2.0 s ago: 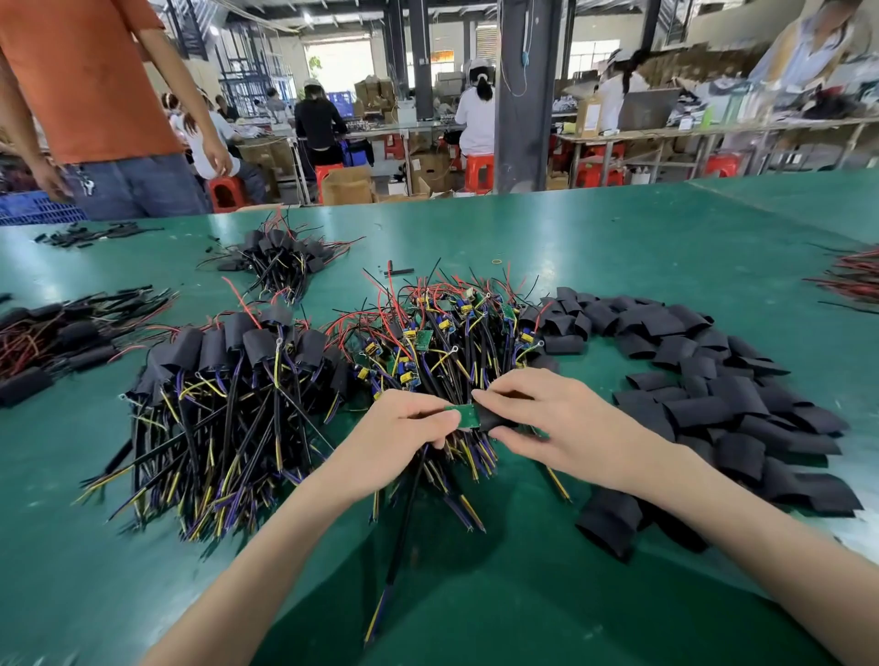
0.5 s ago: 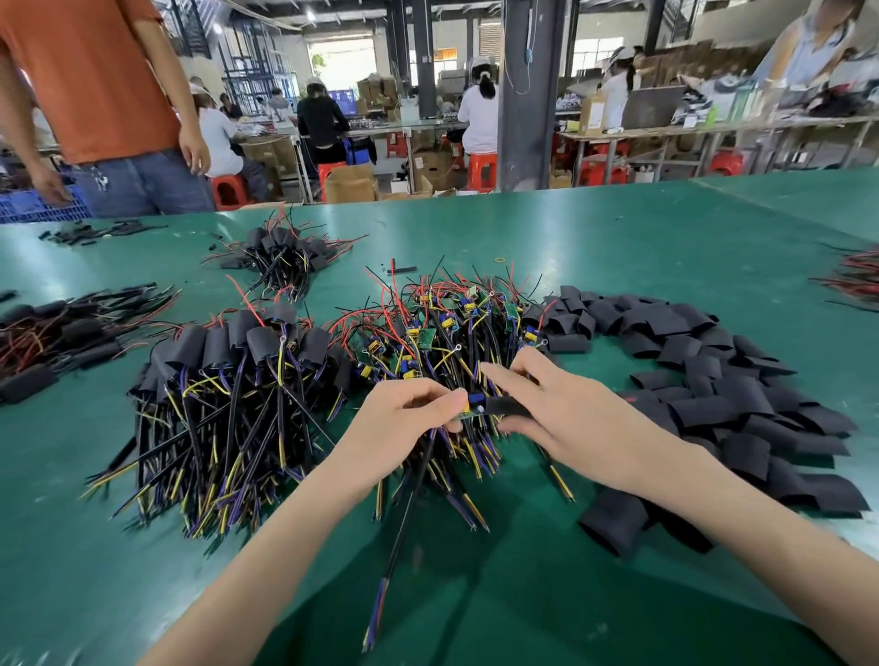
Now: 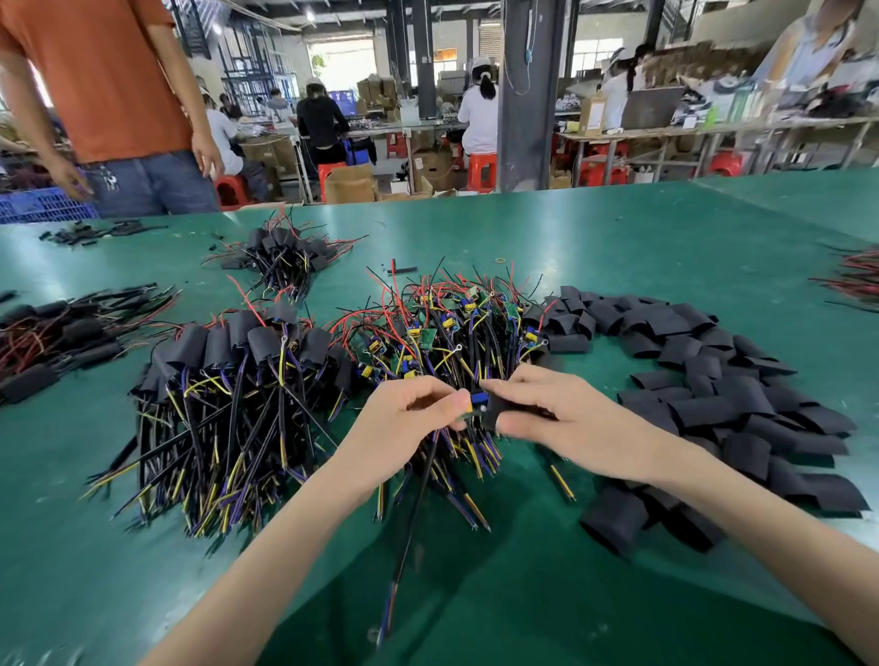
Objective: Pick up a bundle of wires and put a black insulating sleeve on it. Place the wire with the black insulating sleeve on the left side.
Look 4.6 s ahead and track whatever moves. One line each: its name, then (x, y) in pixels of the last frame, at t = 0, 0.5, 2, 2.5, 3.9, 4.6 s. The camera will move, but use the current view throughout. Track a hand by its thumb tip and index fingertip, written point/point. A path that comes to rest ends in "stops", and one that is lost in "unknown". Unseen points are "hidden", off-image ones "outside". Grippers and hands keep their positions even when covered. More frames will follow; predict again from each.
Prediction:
black wire bundle with small circuit board: (431, 453) (426, 454) (426, 465) (432, 475) (338, 391) (318, 426)
black insulating sleeve: (503, 413) (503, 410) (495, 419) (491, 429) (395, 313) hidden
left hand: (467, 391)/(473, 408) (463, 387)/(468, 405) (468, 415)/(472, 423) (474, 422)/(469, 428) (371, 323)/(364, 338) (326, 377)/(325, 354)
right hand: (492, 413)/(471, 373) (491, 427)/(476, 370) (488, 438)/(474, 401) (484, 443)/(468, 411) (511, 394)/(507, 318) (518, 407)/(531, 389)

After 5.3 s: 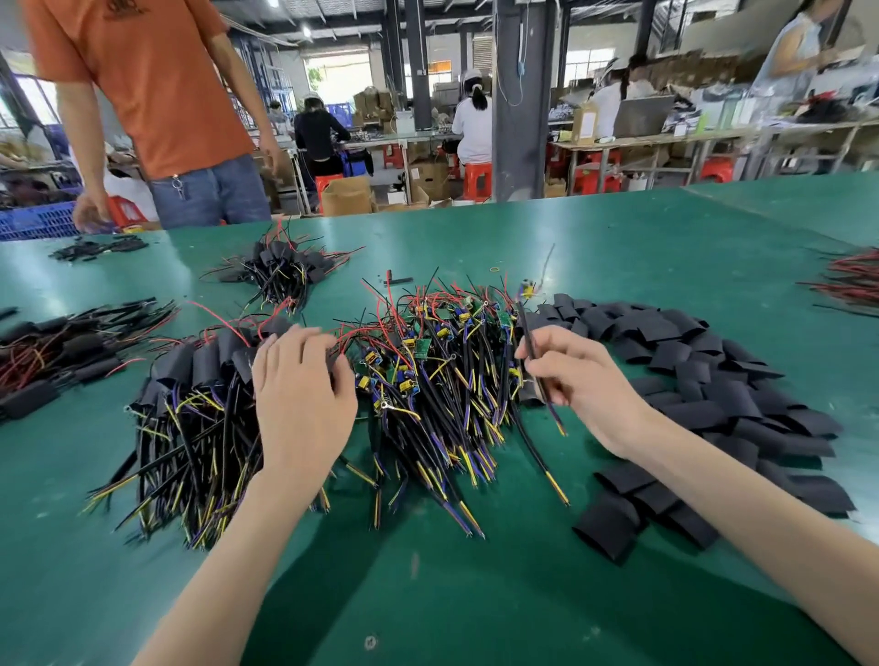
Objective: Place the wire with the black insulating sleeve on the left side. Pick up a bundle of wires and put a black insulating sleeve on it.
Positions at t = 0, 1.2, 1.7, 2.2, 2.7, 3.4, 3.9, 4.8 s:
black wire bundle with small circuit board: (530, 343) (341, 486) (354, 498) (361, 500) (365, 501) (416, 517) (445, 475) (405, 459)
black insulating sleeve: hidden (601, 416) (585, 396) (518, 395) (524, 381) (494, 417) (556, 368) (509, 400)
left hand: (339, 363)/(332, 348) (376, 392)/(403, 358) (428, 394)/(437, 390) (435, 397)/(442, 394) (441, 405)/(449, 399) (477, 432)/(481, 394) (485, 431)/(474, 390) (463, 418)/(477, 398)
right hand: (526, 367)/(519, 360) (592, 434)/(588, 401) (579, 410)/(607, 401) (508, 412)/(492, 377) (511, 397)/(501, 357) (500, 423)/(490, 418) (540, 366)/(531, 362) (507, 424)/(487, 378)

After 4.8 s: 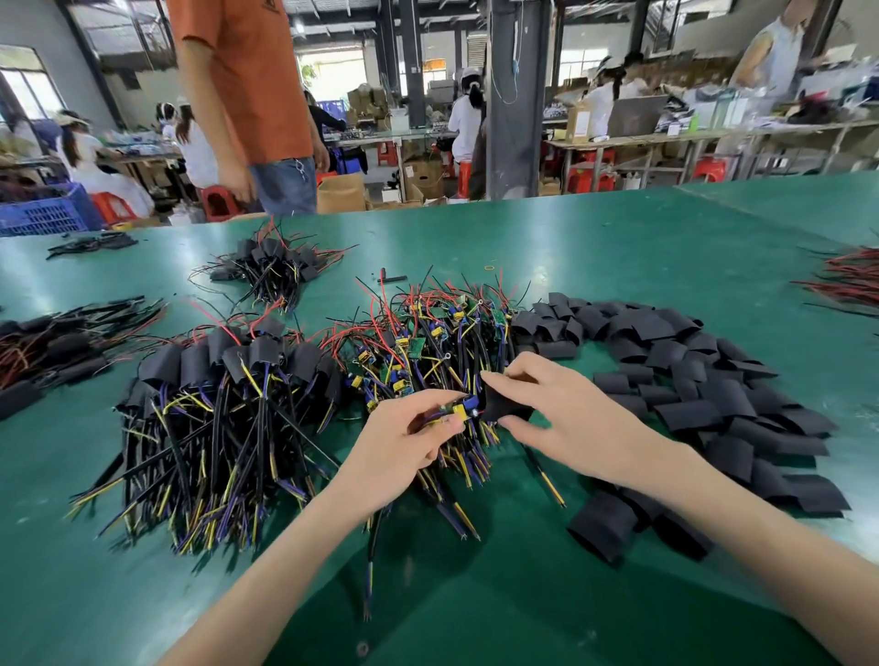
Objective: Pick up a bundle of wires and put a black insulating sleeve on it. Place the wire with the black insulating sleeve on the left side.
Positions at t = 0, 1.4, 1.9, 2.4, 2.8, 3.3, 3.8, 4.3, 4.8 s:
black wire bundle with small circuit board: (398, 460) (396, 461) (394, 470) (334, 423) (253, 427) (245, 419) stops
black insulating sleeve: (504, 400) (503, 417) (486, 430) (415, 357) (330, 353) (223, 349) stops
black wire bundle with small circuit board: (517, 434) (517, 434) (517, 434) (517, 434) (512, 426) (532, 416) (479, 474) (351, 482) (335, 497)
black insulating sleeve: (521, 395) (521, 395) (521, 395) (521, 395) (521, 395) (521, 395) (521, 395) (513, 411) (522, 403)
left hand: (457, 418)/(472, 397) (457, 428)/(464, 410) (451, 446)/(445, 408) (387, 374)/(395, 347) (247, 382)/(246, 347) (331, 374)/(339, 330) (422, 375)/(446, 393) (397, 390)/(416, 387) (389, 396)/(421, 370)
right hand: (501, 424)/(482, 377) (485, 438)/(476, 403) (473, 447)/(459, 415) (498, 398)/(493, 351) (500, 435)/(501, 411) (521, 413)/(495, 388) (503, 501)/(456, 477) (540, 425)/(500, 404) (509, 407)/(524, 401)

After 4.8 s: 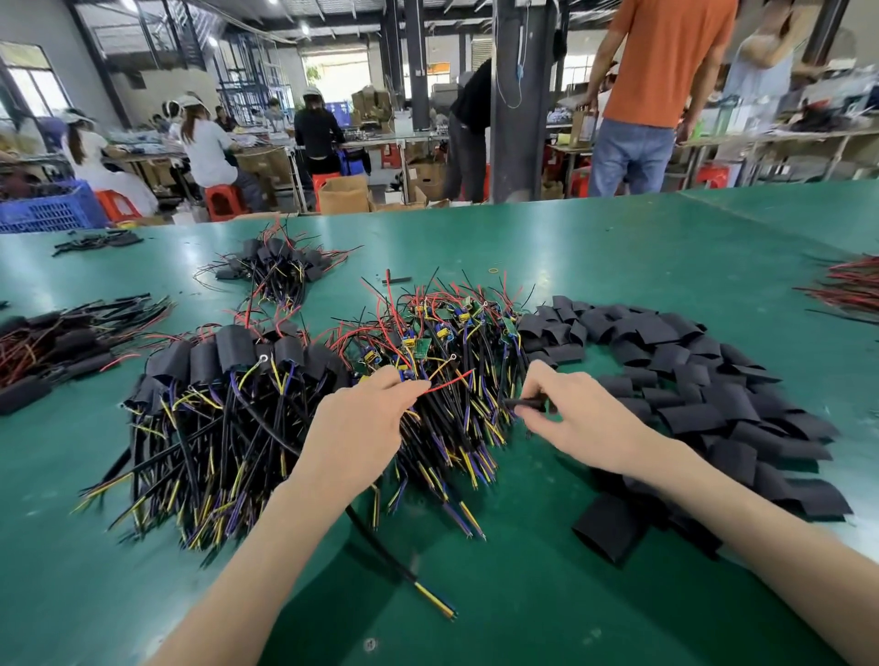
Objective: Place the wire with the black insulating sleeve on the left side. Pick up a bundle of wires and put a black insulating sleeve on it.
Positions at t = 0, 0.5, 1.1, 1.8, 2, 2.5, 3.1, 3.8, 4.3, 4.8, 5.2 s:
black wire bundle with small circuit board: (346, 494) (359, 502) (361, 505) (361, 504) (361, 504) (405, 528) (482, 473) (406, 470) (408, 463) stops
black insulating sleeve: (529, 405) (526, 428) (517, 397) (513, 392) (515, 390) (495, 419) (565, 351) (507, 407) (511, 427) (489, 440) (487, 436)
left hand: (398, 396)/(430, 371) (427, 398)/(456, 385) (430, 404)/(456, 394) (424, 401)/(451, 395) (423, 406)/(451, 392) (472, 430)/(479, 410) (480, 427)/(491, 425) (470, 409)/(475, 438) (477, 434)/(474, 461) (471, 441)/(462, 463) (465, 434)/(469, 442)
right hand: (516, 408)/(531, 403) (503, 438)/(522, 423) (499, 419)/(515, 381) (508, 413)/(512, 372) (506, 411)/(510, 369) (498, 433)/(481, 403) (548, 361)/(549, 345) (497, 427)/(485, 388) (503, 445)/(489, 416) (484, 459)/(468, 426) (483, 451)/(469, 421)

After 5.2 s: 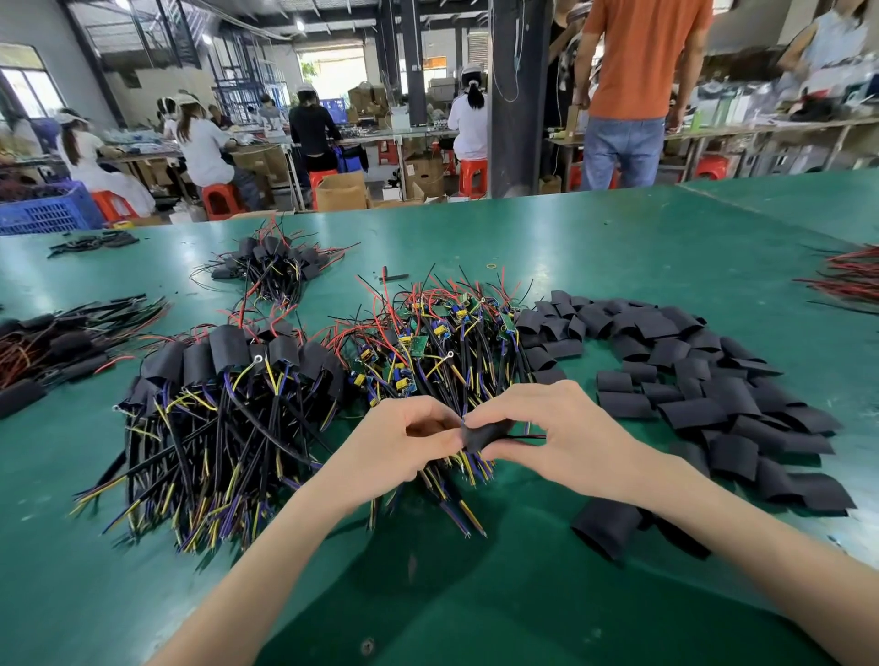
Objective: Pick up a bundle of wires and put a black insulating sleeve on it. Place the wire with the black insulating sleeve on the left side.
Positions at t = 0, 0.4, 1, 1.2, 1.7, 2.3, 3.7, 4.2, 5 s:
black wire bundle with small circuit board: (398, 460) (309, 407) (296, 430) hidden hidden hidden hidden hidden hidden
black insulating sleeve: (485, 435) (360, 327) (315, 333) (300, 335) (264, 339) stops
black wire bundle with small circuit board: hidden hidden hidden hidden (506, 363) (505, 338) (331, 380) (410, 436) (412, 442)
black insulating sleeve: (549, 376) (549, 376) (549, 376) (549, 376) (549, 376) (549, 376) (545, 375) (539, 373) (535, 352)
left hand: (463, 433)/(466, 442) (343, 337)/(347, 325) (296, 378)/(305, 363) (320, 369)/(324, 357) (416, 361)/(428, 353) (426, 357)/(446, 345) (362, 299)/(389, 281) (451, 367)/(463, 366) (445, 385)/(457, 376)
right hand: (481, 450)/(466, 420) (513, 380)/(516, 339) (488, 414)/(479, 402) (491, 413)/(483, 411) (487, 343)/(492, 334) (483, 305)/(483, 294) (549, 387)/(532, 365) (532, 382)/(518, 358) (522, 365)/(513, 336)

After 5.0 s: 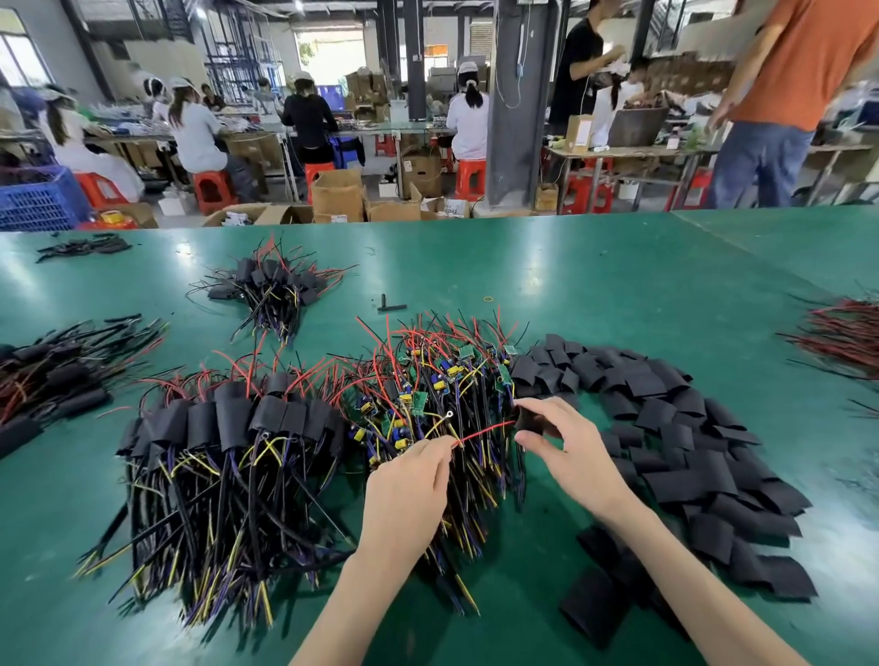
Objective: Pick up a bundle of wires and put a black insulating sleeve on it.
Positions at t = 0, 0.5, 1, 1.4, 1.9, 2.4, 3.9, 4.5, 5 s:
black wire bundle with small circuit board: (409, 508) (425, 519) (441, 498) (421, 490) (412, 497) (409, 501) (407, 507) (404, 490) (410, 497)
black insulating sleeve: (530, 420) (486, 451) (507, 437) (511, 437) (497, 454) (493, 461) (477, 473) (472, 450) (481, 454)
left hand: (443, 451)/(455, 440) (464, 467)/(476, 438) (473, 491)/(476, 436) (466, 471)/(459, 463) (455, 450)/(457, 462) (456, 457)/(455, 472) (462, 466)/(460, 488) (443, 446)/(447, 460) (456, 452)/(459, 472)
right hand: (517, 432)/(510, 403) (492, 472)/(481, 441) (506, 449)/(496, 426) (505, 446)/(493, 421) (490, 460)/(475, 430) (483, 472)/(472, 440) (475, 497)/(464, 451) (484, 456)/(485, 440) (508, 467)/(491, 461)

